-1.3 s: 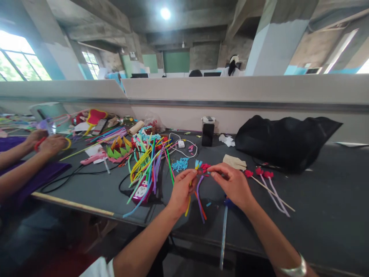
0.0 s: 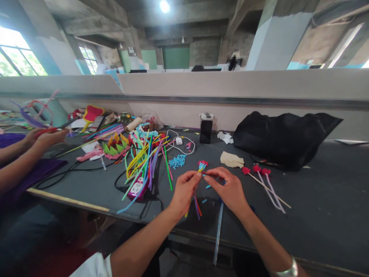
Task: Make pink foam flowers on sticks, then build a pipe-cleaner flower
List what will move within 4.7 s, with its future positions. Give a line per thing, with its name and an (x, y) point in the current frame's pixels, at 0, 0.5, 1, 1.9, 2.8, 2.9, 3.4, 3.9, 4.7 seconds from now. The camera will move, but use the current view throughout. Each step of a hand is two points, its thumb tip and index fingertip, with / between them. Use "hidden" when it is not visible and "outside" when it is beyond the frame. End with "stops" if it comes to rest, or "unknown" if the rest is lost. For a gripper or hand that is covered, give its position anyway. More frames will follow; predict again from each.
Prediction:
yellow pipe-cleaner flower with blue petals: (200, 172) (204, 174) (205, 176) (203, 174) (208, 179) (209, 179) (208, 178) (205, 176) (205, 177)
left hand: (203, 173)/(203, 179) (206, 176)/(207, 181) (209, 178)/(210, 182) (205, 176)/(209, 180) (210, 181)/(213, 184) (211, 182)/(213, 184) (211, 182)/(213, 182) (207, 179)/(207, 178) (205, 178)/(209, 189)
right hand: (206, 177)/(205, 176) (211, 174)/(210, 176) (212, 174)/(212, 176) (219, 173)/(218, 169) (216, 177)/(214, 177) (216, 177)/(215, 177) (217, 177)/(216, 175) (221, 179)/(219, 174) (207, 189)/(200, 181)

